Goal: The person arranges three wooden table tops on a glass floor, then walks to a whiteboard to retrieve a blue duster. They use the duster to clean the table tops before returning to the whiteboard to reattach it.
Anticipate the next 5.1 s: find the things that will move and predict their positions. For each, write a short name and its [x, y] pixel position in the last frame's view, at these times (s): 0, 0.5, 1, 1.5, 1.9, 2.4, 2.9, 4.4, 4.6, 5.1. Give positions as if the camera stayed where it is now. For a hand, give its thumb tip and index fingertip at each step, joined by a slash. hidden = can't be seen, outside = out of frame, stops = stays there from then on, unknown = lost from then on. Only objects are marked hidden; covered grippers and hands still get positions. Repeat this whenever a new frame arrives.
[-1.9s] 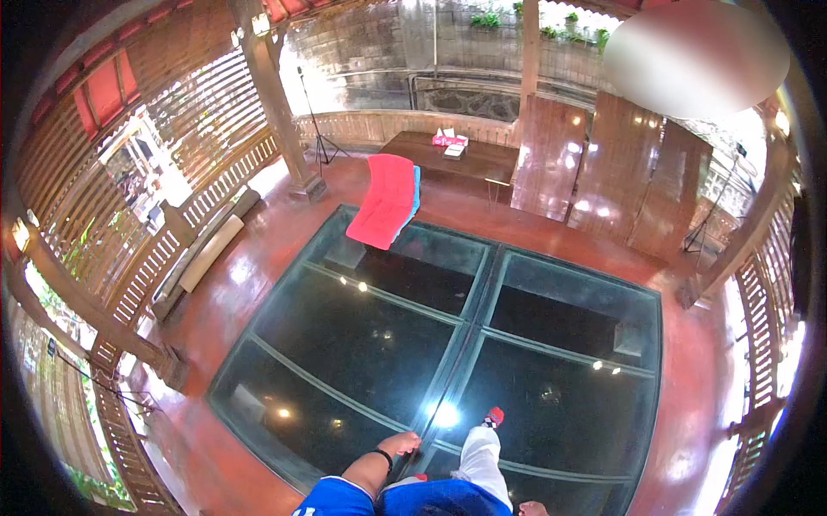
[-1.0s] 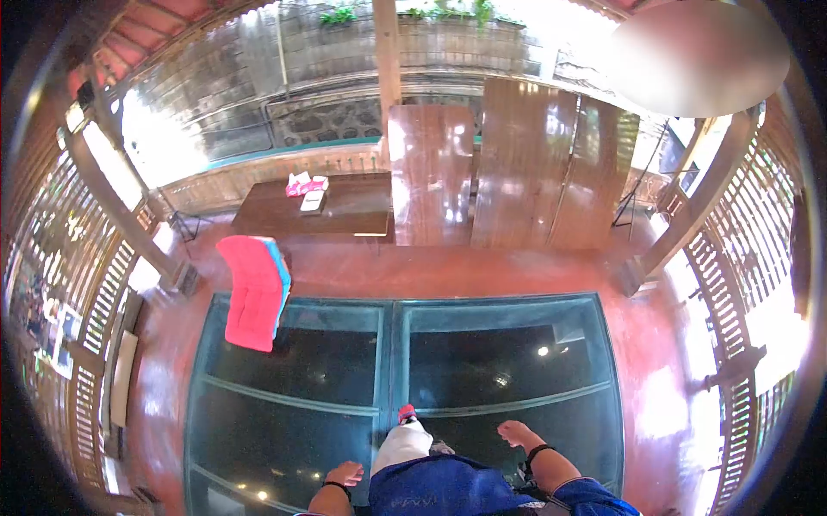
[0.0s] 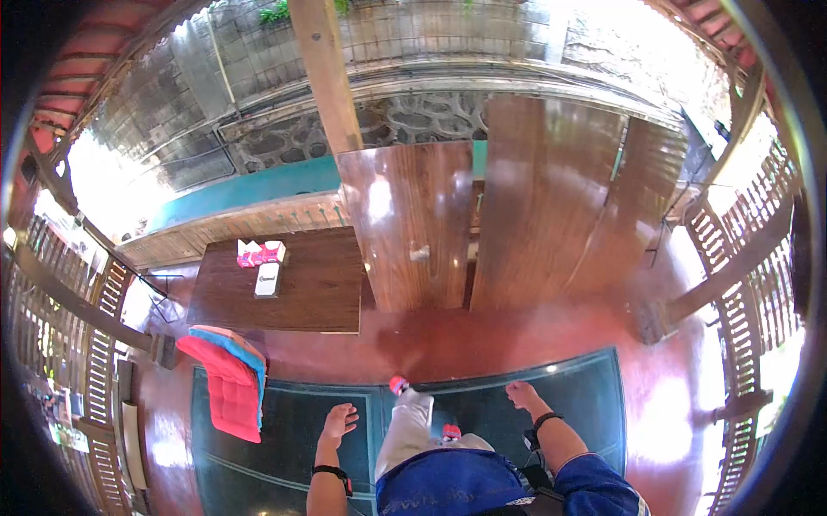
small wooden table: [411, 230] [411, 230] [411, 230] [412, 236] [414, 241] [412, 252] [417, 261] [409, 444] [399, 496] outside
left hand: [347, 407]/[350, 407] [327, 262]/[332, 267] [345, 179]/[338, 181] [343, 179]/[335, 181] [344, 186]/[335, 185] [338, 199]/[333, 205] [331, 229]/[330, 226] outside outside unknown
right hand: [504, 388]/[505, 393] [463, 277]/[464, 277] [465, 170]/[480, 158] [462, 167]/[477, 164] [464, 172]/[480, 168] [475, 191]/[484, 187] [482, 211]/[490, 218] [457, 421]/[461, 414] [407, 512]/[407, 500] outside

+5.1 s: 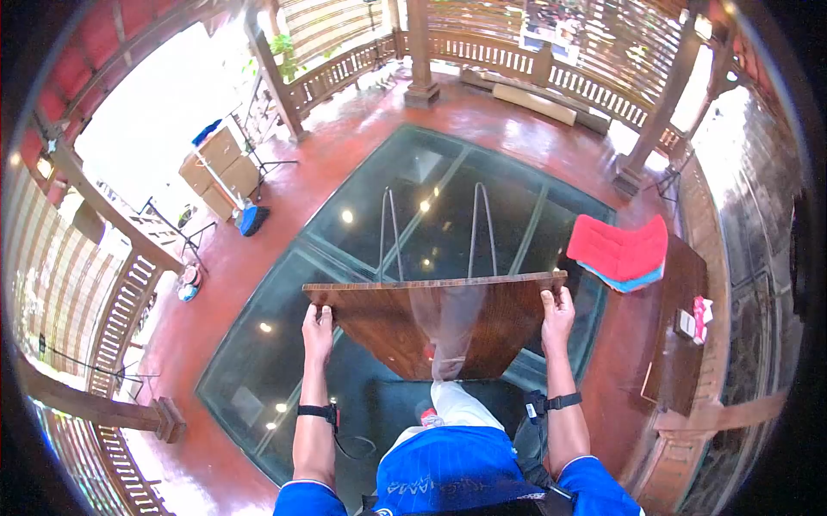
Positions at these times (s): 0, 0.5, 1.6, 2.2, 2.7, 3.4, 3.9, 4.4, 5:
small wooden table: [439, 329] [383, 257] [386, 237] [389, 222] [344, 204] [307, 201] [338, 217] [349, 217] [347, 217]
left hand: [326, 307]/[328, 299] [298, 273]/[300, 273] [318, 255]/[306, 250] [380, 203]/[389, 194] [317, 191]/[324, 188] [270, 186]/[274, 182] [267, 179]/[269, 177] [260, 164]/[261, 162] [253, 176]/[253, 174]
right hand: [544, 290]/[547, 287] [461, 209]/[462, 206] [441, 219]/[452, 206] [438, 218]/[451, 199] [382, 196]/[396, 172] [346, 198]/[366, 181] [402, 277]/[419, 285] [407, 284]/[423, 291] [406, 265]/[429, 265]

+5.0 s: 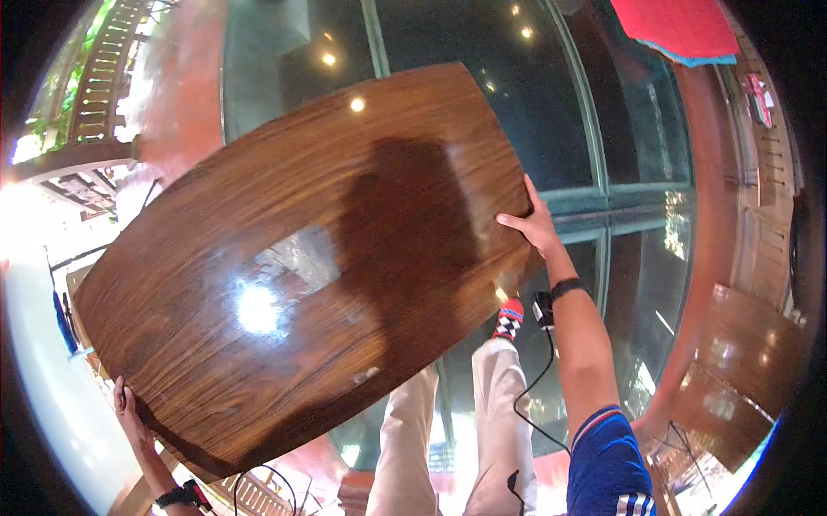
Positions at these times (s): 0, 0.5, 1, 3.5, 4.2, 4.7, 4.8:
small wooden table: [304, 258] [357, 277] [451, 228] hidden hidden hidden hidden
left hand: [126, 388]/[121, 375] [195, 323]/[188, 308] [244, 262]/[239, 249] unknown
right hand: [501, 218]/[527, 177] [599, 239]/[620, 208] [633, 249]/[656, 227] unknown

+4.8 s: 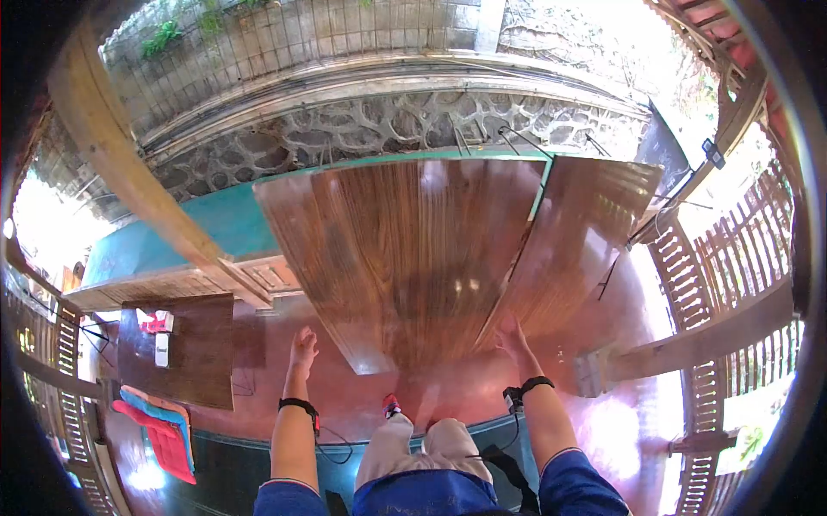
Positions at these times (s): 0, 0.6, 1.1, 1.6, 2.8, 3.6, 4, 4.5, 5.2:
wide wooden table: [407, 264] [409, 268] [394, 290] [367, 325] outside hidden hidden hidden outside
left hand: [315, 333]/[308, 327] [317, 298]/[310, 295] [310, 331]/[310, 325] [306, 411]/[301, 407] outside unknown
right hand: [494, 329]/[506, 312] [486, 289]/[491, 280] [488, 297]/[489, 289] [462, 286]/[462, 266] outside unknown

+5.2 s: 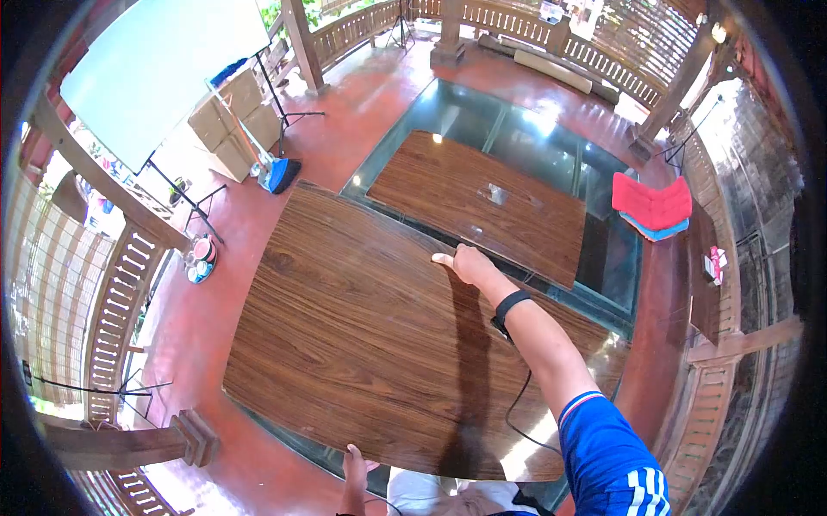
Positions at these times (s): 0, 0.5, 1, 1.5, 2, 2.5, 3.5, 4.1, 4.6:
wide wooden table: [407, 342] [386, 316] [375, 315] [373, 315] [381, 320] [390, 322] [446, 344] [456, 328] [467, 326]
left hand: [349, 444]/[355, 445] [325, 402]/[331, 413] [327, 392]/[335, 404] [332, 386]/[342, 399] [333, 378]/[342, 392] [332, 378]/[339, 391] [338, 374]/[340, 382] [347, 357]/[348, 364] [355, 356]/[356, 361]
right hand: [434, 255]/[463, 261] [408, 244]/[431, 254] [405, 250]/[428, 261] [406, 251]/[427, 257] [411, 259]/[425, 257] [422, 277]/[429, 263] [529, 417]/[543, 422] [541, 395]/[544, 397] [542, 390]/[556, 391]

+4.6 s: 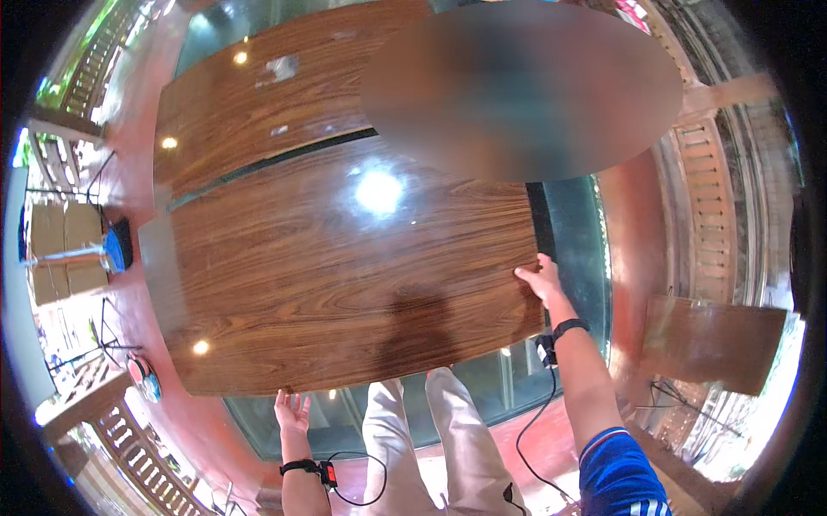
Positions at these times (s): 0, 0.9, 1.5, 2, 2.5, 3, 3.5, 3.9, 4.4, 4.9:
wide wooden table: [355, 264] [629, 347] stops
long wooden table: [711, 344] [711, 344] [711, 344] [711, 344] [711, 344] [718, 331] [712, 329] [713, 328] [740, 279] [739, 306]
left hand: [277, 390]/[285, 388] [559, 343]/[553, 341] [673, 303]/[663, 300] [711, 323]/[703, 321] [739, 310]/[735, 302] [733, 302]/[732, 293] [729, 296]/[727, 288] [732, 304]/[730, 300] [739, 309]/[734, 304] [684, 410]/[681, 402]
right hand: [518, 272]/[537, 257] [536, 488]/[531, 487] [628, 450]/[622, 448] [621, 443]/[615, 442] [716, 395]/[711, 398] [717, 391]/[712, 399] [722, 381]/[720, 385] [723, 381]/[725, 382] [757, 343]/[758, 341] [772, 333]/[783, 313]

